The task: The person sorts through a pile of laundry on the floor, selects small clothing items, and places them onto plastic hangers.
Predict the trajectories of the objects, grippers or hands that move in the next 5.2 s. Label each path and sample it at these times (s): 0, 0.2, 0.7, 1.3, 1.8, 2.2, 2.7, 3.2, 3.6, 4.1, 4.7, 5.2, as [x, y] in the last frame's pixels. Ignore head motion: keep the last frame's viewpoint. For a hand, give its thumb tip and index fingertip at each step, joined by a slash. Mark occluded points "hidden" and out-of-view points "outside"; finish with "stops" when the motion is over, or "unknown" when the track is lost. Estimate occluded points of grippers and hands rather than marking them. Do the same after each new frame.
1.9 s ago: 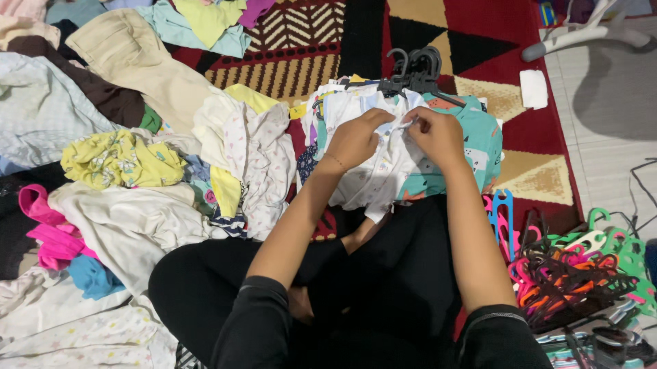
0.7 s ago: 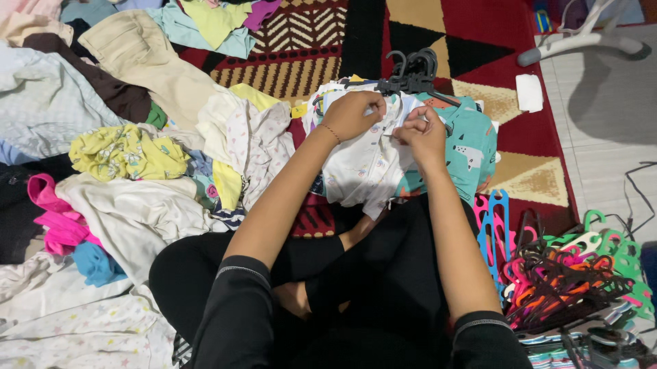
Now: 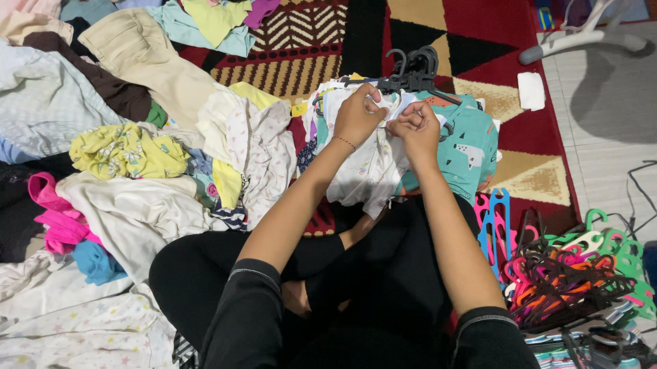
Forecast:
left hand: [384, 112]/[380, 103] [384, 110]/[379, 103] [385, 113]/[380, 108] [384, 118]/[389, 112] [384, 120]/[385, 112] [380, 122]/[383, 115] [383, 117]/[385, 113] [385, 104]/[380, 100] [373, 115]/[370, 96] [367, 139]/[367, 138] [374, 141]/[374, 140] [375, 139]/[375, 139]
right hand: [388, 123]/[404, 113] [396, 121]/[407, 111] [391, 121]/[409, 108] [393, 121]/[403, 110] [391, 119]/[389, 106] [390, 119]/[389, 113] [387, 119]/[391, 107] [376, 129]/[388, 132] [400, 133]/[393, 130] [389, 145]/[392, 145] [383, 144]/[383, 140] [384, 147]/[382, 142]

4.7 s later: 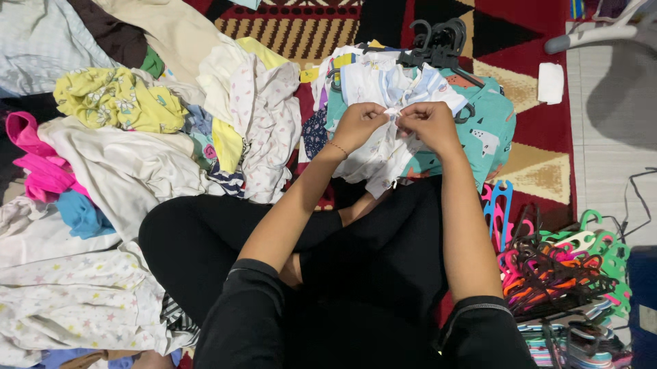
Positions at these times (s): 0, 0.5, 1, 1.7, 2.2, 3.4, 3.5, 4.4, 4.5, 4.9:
left hand: [388, 117]/[388, 116] [390, 114]/[389, 115] [394, 118]/[392, 117] [392, 122]/[389, 116] [388, 121]/[389, 119] [389, 112]/[389, 111] [390, 112]/[389, 111] [380, 144]/[367, 130] [373, 141]/[367, 130] [362, 136]/[361, 131]
right hand: [398, 121]/[398, 117] [399, 124]/[397, 118] [395, 120]/[396, 120] [395, 114]/[396, 119] [395, 110]/[396, 121] [381, 135]/[393, 145] [373, 144]/[390, 151] [397, 139]/[393, 134] stops

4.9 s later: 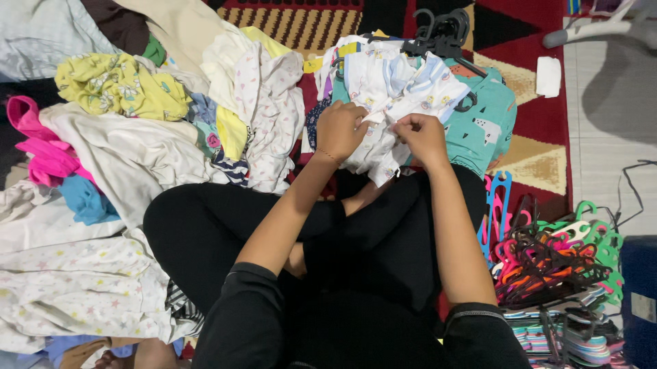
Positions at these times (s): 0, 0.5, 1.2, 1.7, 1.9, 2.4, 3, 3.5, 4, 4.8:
left hand: [366, 124]/[365, 120] [375, 126]/[372, 127] [385, 123]/[378, 124] [386, 131]/[380, 129] [388, 131]/[381, 128] [379, 127]/[378, 125] [377, 127]/[376, 121] [377, 125]/[377, 121] [379, 128]/[376, 121] [378, 117]/[381, 118]
right hand: [395, 128]/[395, 128] [386, 128]/[384, 128] [390, 127]/[389, 126] [390, 126]/[390, 126] [388, 124]/[390, 126] [387, 123]/[386, 126] [384, 123]/[386, 122] [384, 124]/[386, 122] [386, 122]/[384, 123] [388, 118]/[387, 117]

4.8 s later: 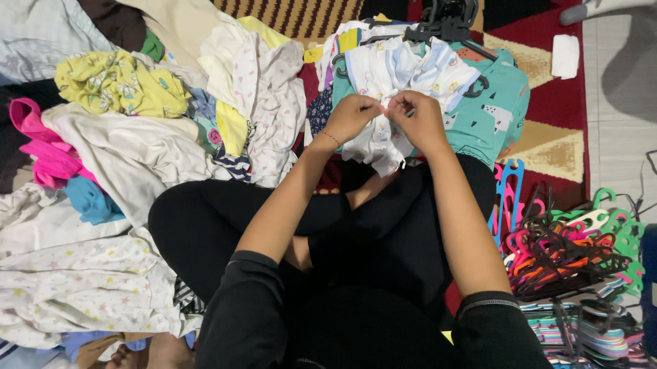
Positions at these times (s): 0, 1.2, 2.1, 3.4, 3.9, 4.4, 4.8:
left hand: [381, 109]/[384, 109] [386, 107]/[385, 108] [392, 119]/[379, 103] [389, 123]/[380, 109] [389, 122]/[387, 108] [384, 118]/[378, 107] [365, 100]/[348, 91]
right hand: [392, 110]/[390, 108] [382, 123]/[392, 120] [396, 118]/[393, 119] [394, 120]/[396, 119] [397, 119]/[394, 120] [397, 121]/[396, 121] [430, 102]/[454, 84]

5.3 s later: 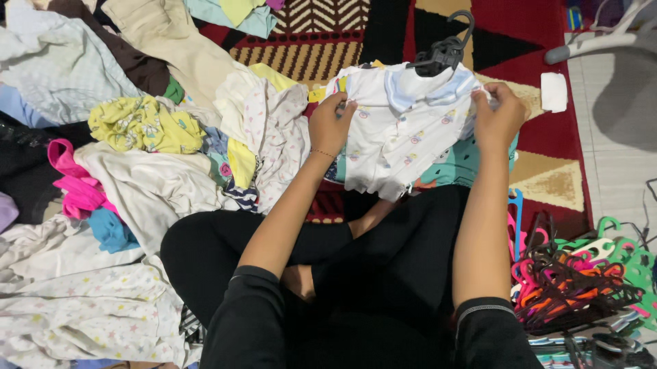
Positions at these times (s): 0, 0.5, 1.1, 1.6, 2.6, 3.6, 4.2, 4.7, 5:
left hand: [353, 104]/[348, 98] [370, 147]/[381, 140] [378, 154]/[384, 148] [380, 164]/[379, 164] [383, 167]/[386, 164] [384, 166]/[385, 162] [381, 158]/[381, 155] [386, 162]/[386, 158] [388, 165]/[385, 161]
right hand: [476, 93]/[483, 92] [383, 143]/[395, 152] [406, 176]/[409, 174] [394, 173]/[404, 169] [389, 167]/[390, 168] [387, 160]/[389, 166] [388, 161]/[388, 161] stops

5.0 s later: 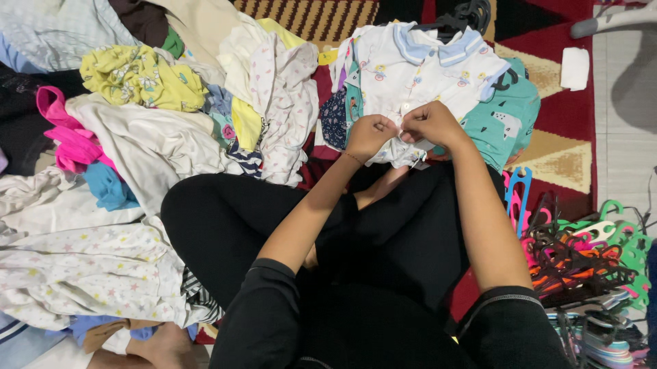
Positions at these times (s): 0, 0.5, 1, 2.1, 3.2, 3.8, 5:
left hand: [397, 132]/[394, 129] [396, 127]/[394, 125] [397, 127]/[395, 126] [394, 132]/[396, 130] [390, 152]/[385, 148] [382, 134]/[382, 133] [397, 130]/[397, 127]
right hand: [401, 126]/[400, 127] [406, 124]/[406, 126] [407, 126]/[403, 125] [402, 127]/[402, 130] [403, 156]/[408, 152] [417, 139]/[417, 138] [407, 131]/[405, 128]

